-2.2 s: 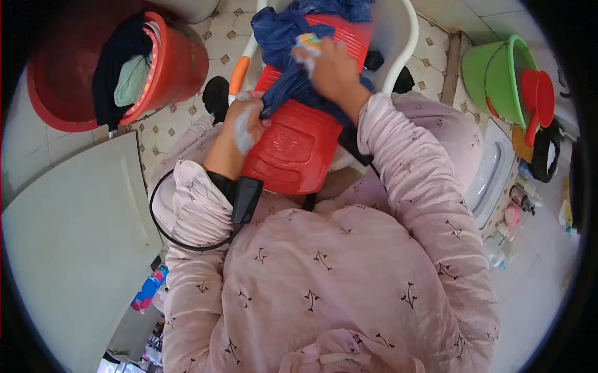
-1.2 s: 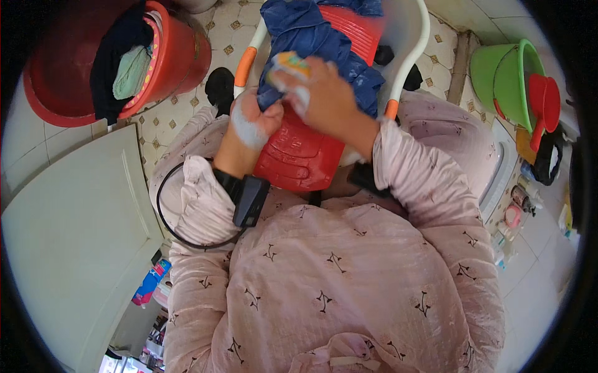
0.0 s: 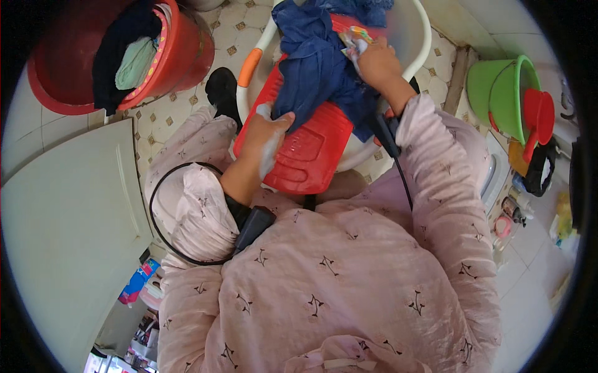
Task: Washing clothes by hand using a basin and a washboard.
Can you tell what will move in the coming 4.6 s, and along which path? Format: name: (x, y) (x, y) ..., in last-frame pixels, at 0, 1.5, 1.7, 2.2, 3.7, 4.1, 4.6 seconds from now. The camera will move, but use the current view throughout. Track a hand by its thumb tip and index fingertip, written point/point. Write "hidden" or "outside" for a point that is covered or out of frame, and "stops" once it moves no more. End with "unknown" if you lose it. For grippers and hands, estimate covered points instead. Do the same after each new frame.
blue garment: (316, 63) (323, 48) (320, 41) (312, 38) (297, 44) (269, 19) outside
soap bar in yellow wrapper: (356, 41) (282, 85) (287, 77) (284, 73) (296, 92) (305, 125) (364, 68)
left hand: (291, 113)/(286, 108) (264, 110)/(270, 106) (275, 123)/(279, 108) (266, 114)/(267, 104) (125, 21)/(149, 4) unknown
right hand: (355, 51)/(353, 37) (287, 100)/(275, 88) (295, 99)/(279, 87) (297, 90)/(282, 79) (299, 103)/(291, 79) (297, 123)/(281, 104) (378, 56)/(351, 48)

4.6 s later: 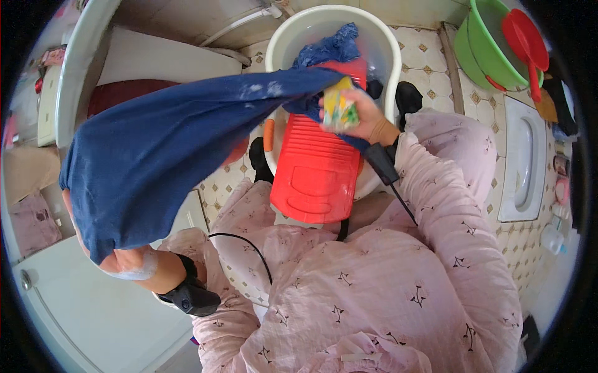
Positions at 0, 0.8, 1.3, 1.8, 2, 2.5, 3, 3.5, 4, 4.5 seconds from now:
blue garment: (201, 121) (304, 109) (297, 123) (282, 122) (293, 99) (295, 125) (303, 117) (318, 96) (321, 109) (309, 124)
soap bar in yellow wrapper: (340, 105) (328, 99) (311, 105) (336, 88) (285, 125) (355, 86) (335, 96) (343, 76) (356, 86) (358, 75)
left hand: (95, 223)/(71, 196) (255, 186)/(260, 174) (255, 202)/(248, 187) (213, 233)/(202, 207) (203, 245)/(183, 214) (173, 266)/(160, 237) (248, 174)/(247, 159) (294, 144)/(287, 139) (294, 117)/(287, 122) (253, 144)/(253, 148)
right hand: (345, 90)/(325, 94) (316, 98)/(320, 99) (311, 119)/(305, 112) (330, 97)/(331, 87) (295, 138)/(285, 127) (353, 91)/(354, 80) (329, 79)/(325, 75) (346, 62)/(338, 64) (368, 75)/(344, 75) (381, 66)/(353, 59)

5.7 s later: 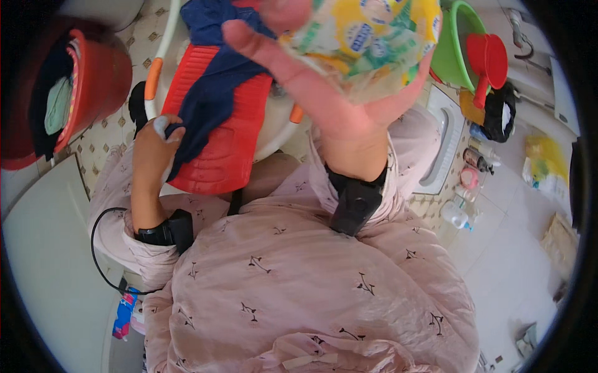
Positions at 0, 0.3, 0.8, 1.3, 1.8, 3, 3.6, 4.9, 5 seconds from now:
blue garment: (213, 84) (211, 86) (236, 56) (227, 51) (228, 58) (220, 63) (220, 52) (216, 61) (221, 68)
soap bar in yellow wrapper: (364, 37) (347, 36) (290, 40) outside (286, 46) (251, 38) (241, 73) outside (238, 14)
left hand: (178, 129)/(174, 122) (179, 128)/(176, 121) (203, 165)/(206, 151) (178, 161)/(191, 143) (208, 146)/(202, 146) (191, 159)/(200, 138) (173, 162)/(170, 138) (166, 116)/(172, 111) (163, 124)/(165, 117)
right hand: (432, 8)/outside outside (314, 27)/(282, 25) (359, 2)/outside (282, 46)/(280, 40) (256, 58)/(247, 49) (250, 90)/(242, 78) outside (216, 40)/(215, 25)

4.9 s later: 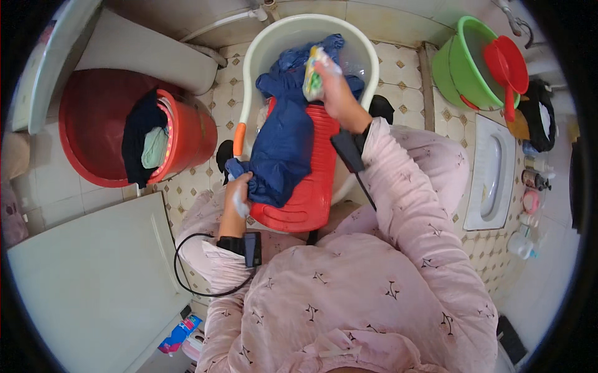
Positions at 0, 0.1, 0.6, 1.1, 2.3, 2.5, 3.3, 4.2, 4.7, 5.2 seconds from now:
blue garment: (288, 126) (293, 132) (284, 134) (288, 109) (265, 143) (279, 137) (267, 62) (267, 82) (270, 73) (273, 90)
soap bar in yellow wrapper: (317, 75) (297, 91) (294, 112) (274, 144) (293, 187) stops
left hand: (252, 169)/(257, 166) (249, 176)/(250, 171) (249, 193)/(243, 186) (249, 190)/(244, 185) (220, 139)/(249, 115) (251, 118)/(274, 105) (251, 74)/(267, 78) (252, 71)/(266, 75) (231, 73)/(243, 79) (244, 71)/(257, 74)
right hand: (318, 64)/(311, 57) (285, 110)/(282, 97) (288, 128)/(291, 123) (283, 148)/(280, 145) (301, 144)/(297, 117) (269, 110)/(253, 84) (269, 70)/(273, 65) (275, 65)/(277, 61) (251, 96)/(246, 91) (268, 67)/(270, 59)

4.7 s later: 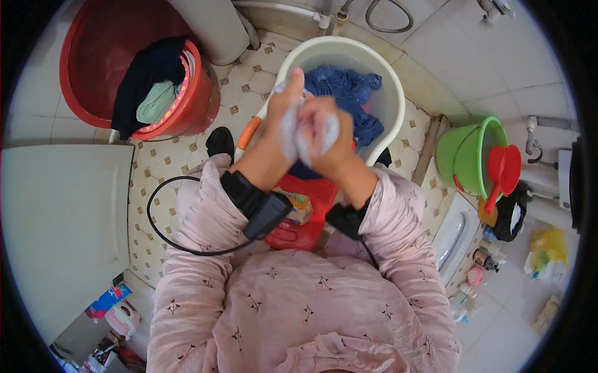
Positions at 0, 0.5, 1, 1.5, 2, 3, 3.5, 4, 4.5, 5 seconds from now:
blue garment: (341, 98) (327, 111) (320, 128) (364, 100) (353, 99) (355, 95) (347, 97) (352, 107) (339, 107) (353, 105)
left hand: (301, 74)/(307, 86) (307, 77)/(317, 86) (288, 81)/(311, 95) (297, 101)/(304, 117) (290, 92)/(314, 100) (289, 86)/(313, 97) (285, 89)/(302, 98) (282, 85)/(311, 98) (273, 81)/(290, 92) (282, 75)/(308, 89)
right hand: (311, 110)/(312, 103) (334, 87)/(341, 81) (319, 98)/(329, 80) (307, 110)/(314, 94) (310, 111)/(314, 100) (325, 98)/(329, 95) (312, 98)/(321, 94) (279, 122)/(291, 113) (301, 124)/(313, 115) (313, 112)/(318, 90)

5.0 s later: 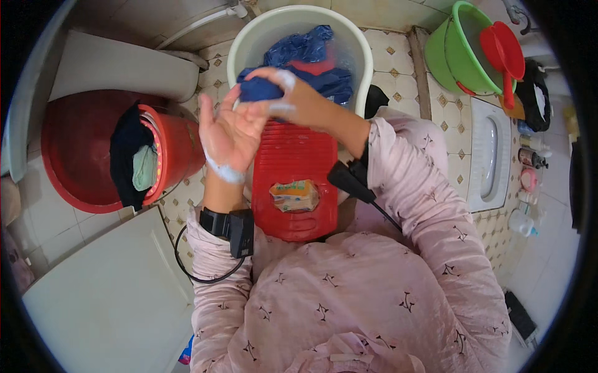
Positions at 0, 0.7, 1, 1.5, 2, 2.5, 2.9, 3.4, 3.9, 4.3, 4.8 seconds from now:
blue garment: (290, 75) (285, 81) (266, 97) (258, 97) (257, 103) (270, 86) (279, 91) (274, 92) (280, 98) (261, 97) (264, 93)
left hand: (207, 94)/(239, 89) (216, 97)/(241, 88) (226, 93)/(241, 88) (225, 93)/(244, 83) (224, 85)/(241, 79) (247, 91)/(277, 98) (254, 82)/(270, 73) (254, 96)/(272, 90) (256, 95)/(274, 93) (247, 101)/(267, 90) (261, 103)/(266, 103)
right hand: (252, 108)/(249, 83) (239, 125)/(231, 114) (254, 95)/(253, 85) (250, 126)/(247, 113) (256, 86)/(269, 69) (250, 95)/(256, 69) (272, 69)/(288, 59) (289, 81)/(296, 71) (288, 78)/(288, 70) (264, 149)/(253, 140) (270, 110)/(270, 94)

